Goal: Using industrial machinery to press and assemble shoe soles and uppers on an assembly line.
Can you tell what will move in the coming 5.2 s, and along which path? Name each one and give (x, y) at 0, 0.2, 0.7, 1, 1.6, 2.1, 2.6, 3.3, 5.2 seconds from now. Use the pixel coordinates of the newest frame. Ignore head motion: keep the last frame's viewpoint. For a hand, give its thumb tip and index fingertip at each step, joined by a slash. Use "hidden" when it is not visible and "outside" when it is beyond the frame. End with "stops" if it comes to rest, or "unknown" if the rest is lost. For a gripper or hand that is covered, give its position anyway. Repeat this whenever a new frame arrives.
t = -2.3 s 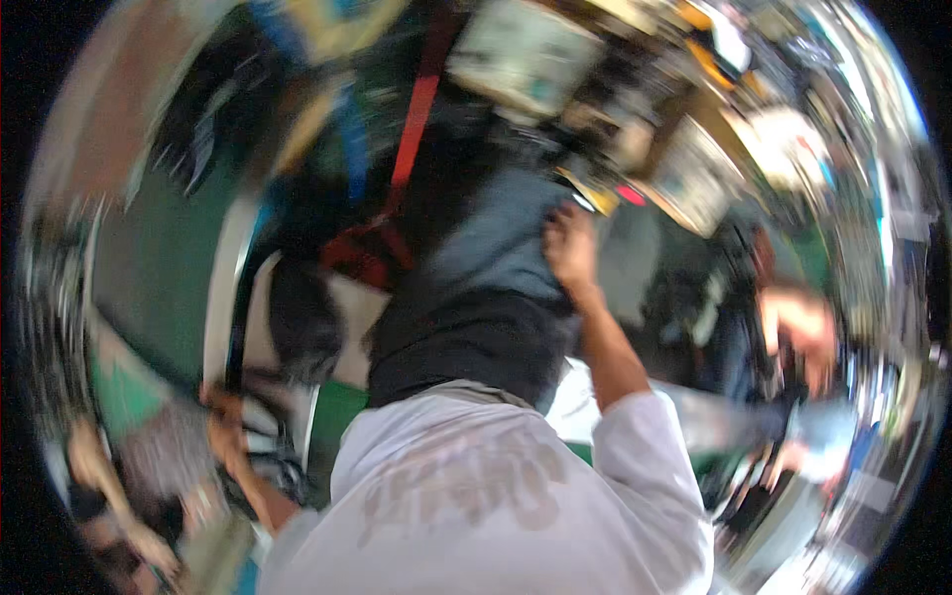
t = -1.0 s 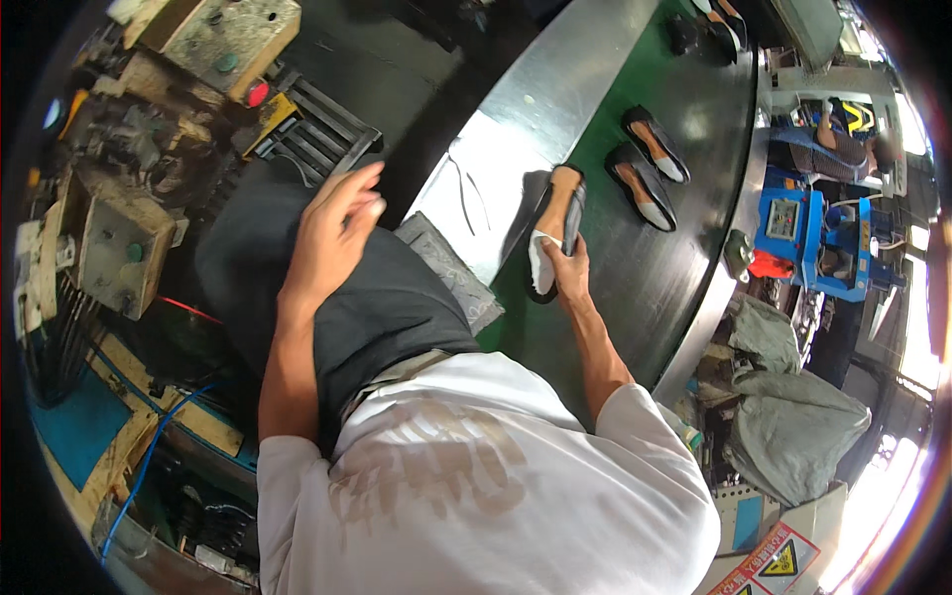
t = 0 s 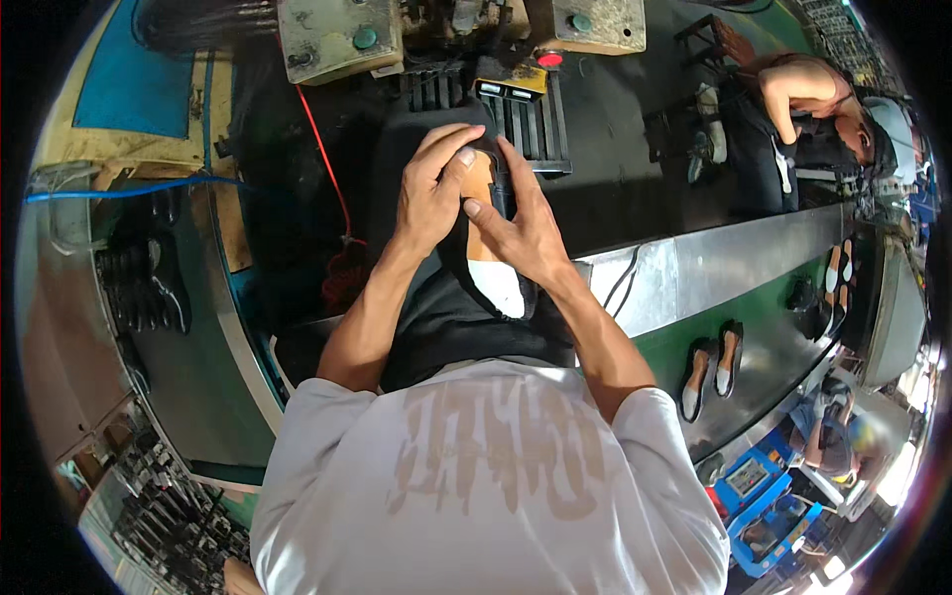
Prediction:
black shoe with tan and white bottom: hidden hidden hidden hidden outside (336, 21) (310, 162) (391, 130) (352, 460)
black shoe with tan and white bottom: (489, 232) (502, 237) (507, 228) (511, 205) (618, 100) outside outside outside outside
left hand: (469, 153)/(479, 131) (485, 158)/(494, 136) (493, 164)/(483, 139) (482, 140)/(481, 125) outside (279, 44)/(357, 27) (268, 170)/(332, 152) (364, 125)/(400, 130) (307, 468)/(292, 473)
right hand: (470, 206)/(504, 141) (478, 208)/(514, 149) (515, 175)/(524, 149) (513, 292)/(489, 249) (587, 190)/(596, 135) outside outside outside (461, 156)/(449, 151)

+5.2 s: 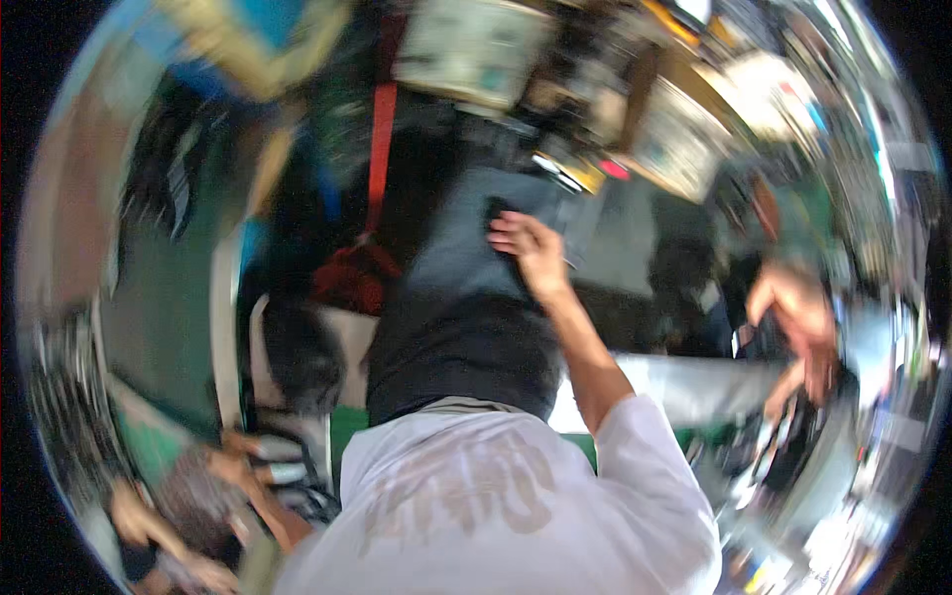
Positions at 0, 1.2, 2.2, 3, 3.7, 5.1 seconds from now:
black shoe with tan and white bottom: (732, 18) (732, 18) (732, 18) (732, 18) (626, 49) (503, 172)
black shoe with tan and white bottom: hidden (585, 448) (568, 309) (597, 286) (727, 42) outside
left hand: (223, 436)/(206, 434) (615, 345)/(636, 324) (547, 229)/(556, 207) (566, 171)/(563, 166) (530, 14)/(591, 57) (466, 154)/(495, 180)
right hand: (513, 228)/(503, 217) (581, 445)/(587, 455) (542, 275)/(582, 241) (549, 348)/(568, 312) (656, 90)/(677, 51) outside

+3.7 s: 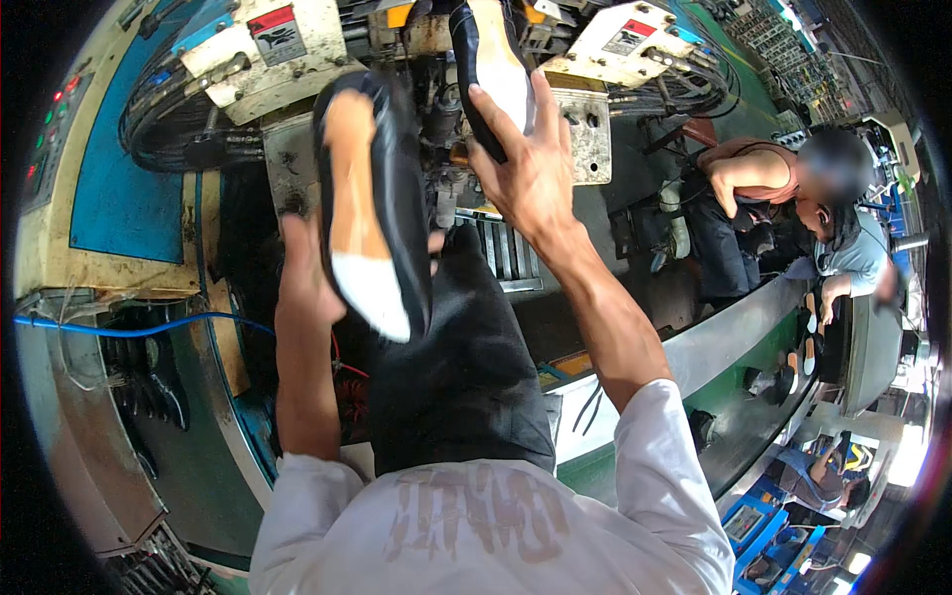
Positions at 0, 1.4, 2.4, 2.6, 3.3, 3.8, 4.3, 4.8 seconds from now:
black shoe with tan and white bottom: (372, 205) (384, 310) (300, 421) (282, 491) (310, 522) hidden hidden hidden
black shoe with tan and white bottom: (494, 74) outside (398, 49) (398, 49) (398, 49) hidden hidden hidden
black shoe with tan and white bottom: (672, 458) (672, 458) (672, 458) (672, 458) (672, 458) (672, 458) (601, 467) (538, 384)
left hand: (292, 208)/(389, 173) (350, 305)/(392, 302) (283, 421)/(278, 407) (267, 492)/(267, 493) (291, 493)/(267, 486) (207, 387)/(194, 379) (390, 292)/(392, 265) (545, 326)/(560, 295)
right hand: (479, 149)/(476, 94) (438, 32)/outside (354, 305)/(351, 292) (390, 286)/(386, 284) (429, 301)/(418, 296) (608, 402)/(623, 390) (586, 467)/(613, 473) (513, 392)/(556, 361)

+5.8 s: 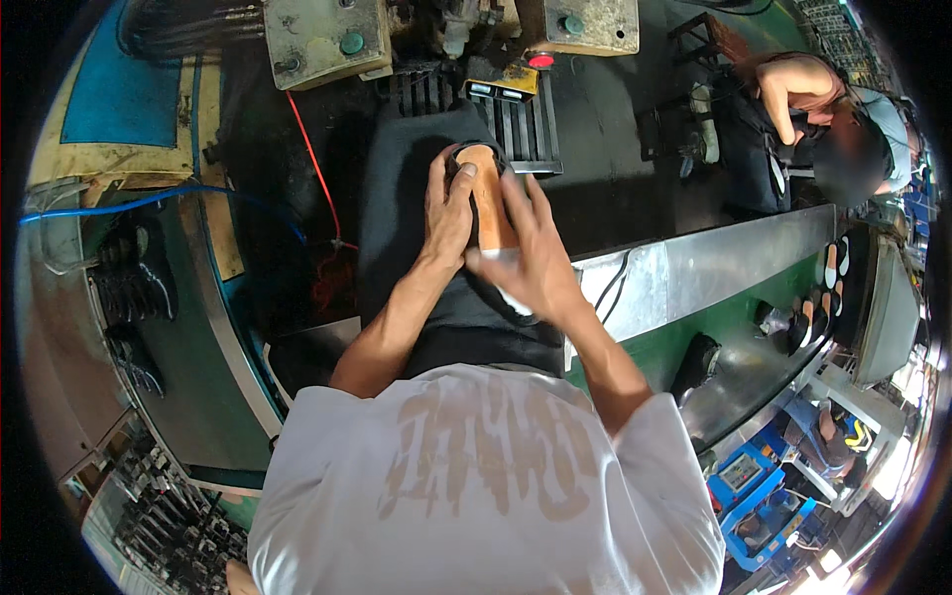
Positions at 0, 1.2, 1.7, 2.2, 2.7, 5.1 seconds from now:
black shoe with tan and white bottom: hidden outside (283, 127) (320, 216) (362, 161) hidden
black shoe with tan and white bottom: (492, 228) outside outside outside outside hidden
left hand: (469, 168)/(462, 148) outside (245, 149)/(313, 130) (286, 218)/(339, 204) (333, 174)/(370, 174) (364, 188)/(366, 162)
right hand: (480, 262)/(509, 176) (557, 33)/outside outside outside outside (617, 271)/(631, 254)

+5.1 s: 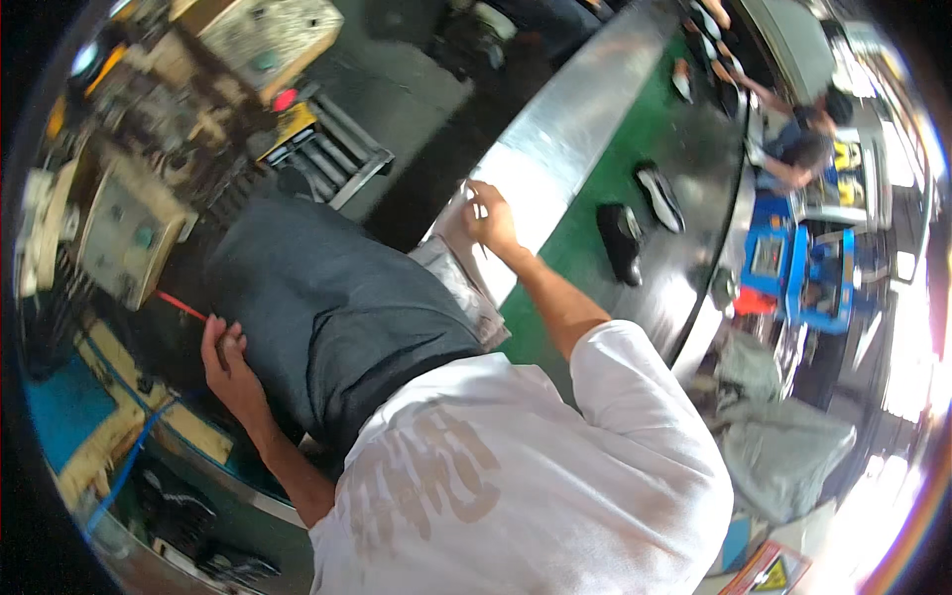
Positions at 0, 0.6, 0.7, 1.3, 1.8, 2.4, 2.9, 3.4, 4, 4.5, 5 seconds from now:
black shoe with tan and white bottom: hidden hidden hidden hidden hidden (127, 79) (103, 187) (190, 378) (224, 340) (209, 297) (212, 395)
black shoe with white bottom: (620, 242) (618, 239) (612, 238) (299, 294) (281, 286) (305, 179) (129, 70) (121, 84) (109, 55) (103, 54) hidden
left hand: (225, 341)/(214, 320) (327, 235)/(330, 211) (338, 229)/(340, 203) (256, 224)/(255, 214) (246, 249)/(247, 239) (108, 157)/(121, 150) (83, 200)/(101, 165) (166, 408)/(184, 358) (191, 357)/(223, 324) (175, 308)/(202, 278) (196, 422)/(203, 412)
right hand: (474, 209)/(472, 184) (608, 239)/(616, 238) (605, 235)/(607, 234) (352, 273)/(339, 240) (364, 317)/(316, 313) (360, 244)/(327, 205) (172, 125)/(130, 100) (138, 128)/(108, 106) (106, 92)/(92, 73) unknown

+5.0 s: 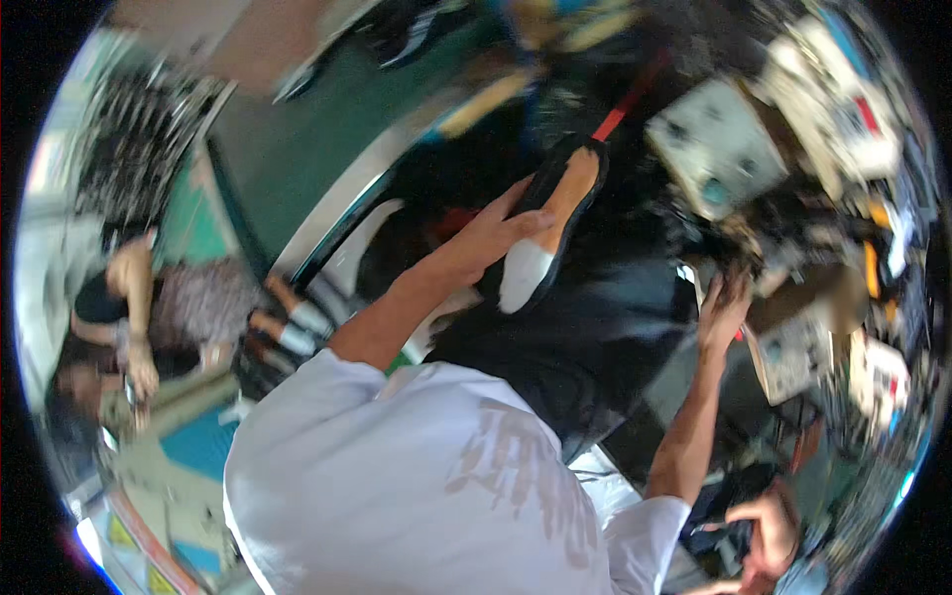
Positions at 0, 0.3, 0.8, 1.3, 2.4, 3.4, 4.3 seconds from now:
black shoe with tan and white bottom: (550, 225) (334, 239) (314, 283) hidden hidden hidden hidden
black shoe with white bottom: (898, 238) (898, 238) (898, 238) hidden hidden hidden (822, 273)
black shoe with white bottom: (554, 570) (554, 570) (554, 570) (554, 570) (585, 513) (653, 398) (848, 397)
left hand: (545, 218)/(529, 187) (330, 227)/(312, 223) (298, 262)/(297, 250) (642, 297)/(649, 282) (641, 478)/(660, 472) (676, 328)/(682, 325) (851, 295)/(850, 277)
right hand: (719, 279)/(737, 262) (654, 297)/(665, 281) (644, 329)/(654, 319) (579, 501)/(596, 506) (583, 505)/(580, 507) (584, 415)/(610, 388) (774, 397)/(816, 385)

